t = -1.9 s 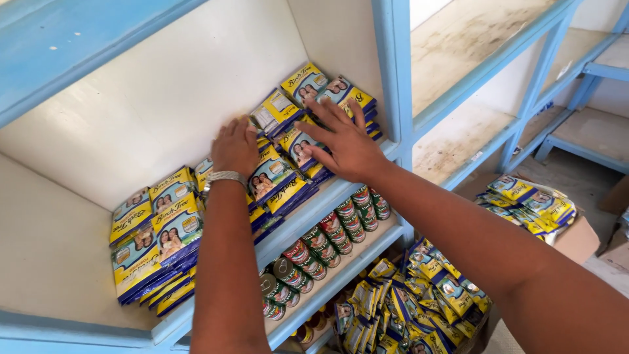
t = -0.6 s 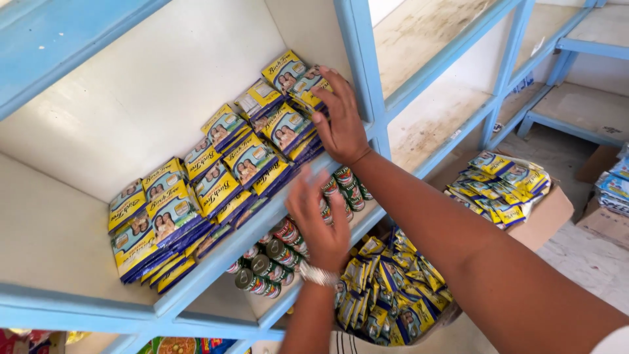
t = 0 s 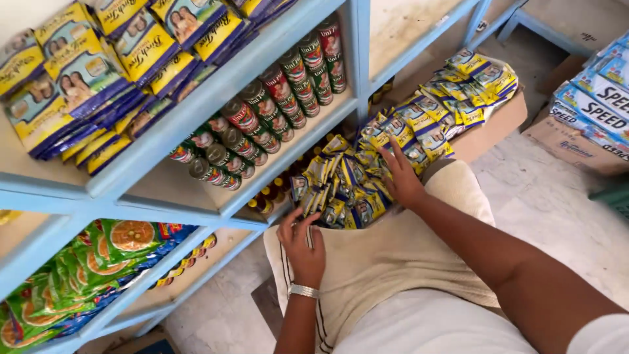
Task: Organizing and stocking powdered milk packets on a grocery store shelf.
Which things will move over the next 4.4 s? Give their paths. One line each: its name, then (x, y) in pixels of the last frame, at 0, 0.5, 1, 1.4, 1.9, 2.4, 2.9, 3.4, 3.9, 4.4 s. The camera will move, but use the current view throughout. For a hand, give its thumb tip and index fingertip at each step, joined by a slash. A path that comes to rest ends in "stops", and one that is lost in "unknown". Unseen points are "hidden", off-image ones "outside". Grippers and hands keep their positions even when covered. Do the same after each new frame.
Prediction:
yellow and blue Birch Tree twin milk sachet: hidden hidden hidden (341, 208) (354, 205) (329, 188) (322, 196) (334, 193) (348, 204) (357, 208)
left hand: (316, 228)/(318, 217) (330, 222)/(333, 214) (340, 225)/(342, 218) (336, 222)/(335, 212) (345, 218)/(339, 200) (316, 204)/(322, 197) (302, 204)/(310, 199) (320, 208)/(327, 206) (343, 217)/(332, 199) (347, 218)/(342, 203)
right hand: (383, 176)/(378, 148) (376, 200)/(374, 191) (369, 202)/(369, 197) (370, 190)/(365, 182) (370, 181)/(360, 164) (358, 201)/(349, 188) (353, 217)/(341, 208) (362, 208)/(355, 184) (367, 204)/(355, 187) (367, 201)/(360, 189)

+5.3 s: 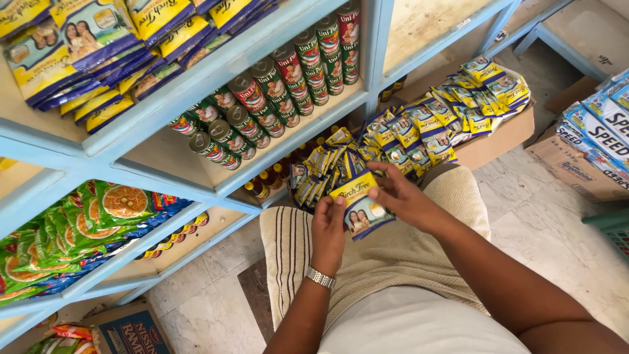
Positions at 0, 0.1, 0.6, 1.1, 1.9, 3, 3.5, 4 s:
yellow and blue Birch Tree twin milk sachet: (363, 206) (353, 200) (347, 212) (348, 215) (364, 234) (344, 207) (338, 207) (336, 188)
left hand: (340, 199)/(344, 202) (332, 200)/(339, 199) (315, 200)/(332, 197) (318, 198)/(331, 202) (341, 217)/(354, 214) (324, 205)/(322, 202) (317, 205)/(316, 198) (311, 189)/(308, 174)
right hand: (372, 189)/(369, 170) (367, 204)/(365, 172) (356, 219)/(351, 190) (359, 221)/(354, 194) (382, 231)/(367, 227) (366, 212)/(366, 196) (365, 211)/(366, 208) (366, 192)/(367, 190)

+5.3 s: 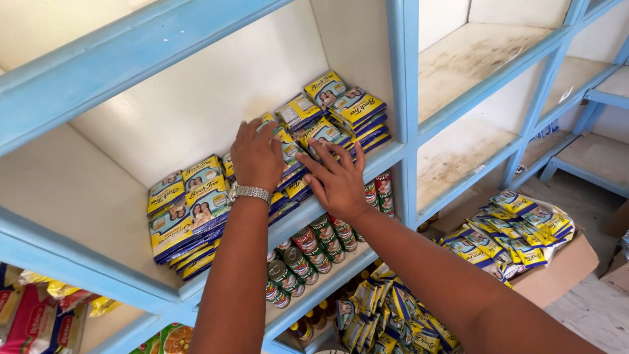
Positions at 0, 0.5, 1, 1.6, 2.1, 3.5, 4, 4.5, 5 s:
yellow and blue Birch Tree twin milk sachet: hidden hidden hidden hidden hidden hidden (395, 318) (414, 331) (401, 336)
left hand: (277, 139)/(275, 125) (292, 134)/(285, 118) unknown
right hand: (307, 176)/(300, 154) (306, 172)/(301, 147) (296, 167)/(297, 140) (430, 251)/(426, 221) (435, 275)/(415, 247) (411, 317)/(398, 308) (408, 323)/(397, 309) (431, 318)/(427, 304) (434, 331)/(434, 324)

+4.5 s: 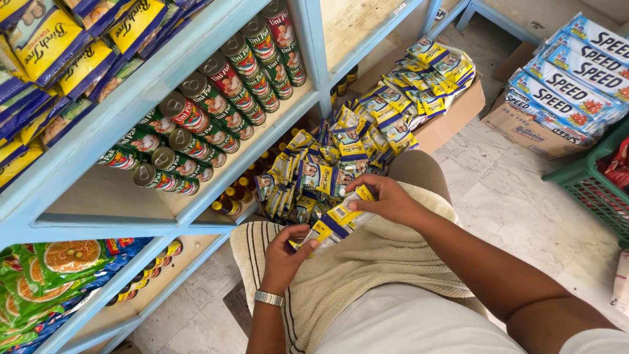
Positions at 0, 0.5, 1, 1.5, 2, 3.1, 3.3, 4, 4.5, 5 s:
yellow and blue Birch Tree twin milk sachet: (334, 222) (321, 229) (327, 238) (336, 233) (331, 231) (303, 223) (286, 218) (308, 212) (320, 208) (311, 223)
left hand: (315, 241)/(307, 224) (283, 224)/(288, 216) (332, 236)/(319, 225) (325, 233)/(328, 225) (323, 236)/(326, 223) (284, 227)/(287, 216) (250, 222)/(250, 209) (254, 224)/(264, 219) (262, 227)/(271, 213) (294, 223)/(298, 203)
right hand: (351, 209)/(348, 196) (352, 220)/(353, 213) (331, 228)/(326, 221) (342, 212)/(339, 209) (341, 210)/(336, 202) (333, 246)/(322, 225) (335, 237)/(326, 225) (353, 181)/(344, 181) (359, 172)/(355, 180) (327, 224)/(325, 204)

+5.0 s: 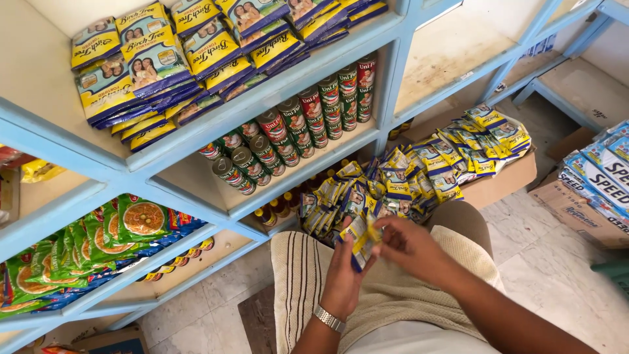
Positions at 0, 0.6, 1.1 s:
yellow and blue Birch Tree twin milk sachet: (361, 241) (373, 246) (375, 236)
right hand: (378, 244)/(376, 226) (396, 228)/(384, 213) (396, 227)/(390, 221)

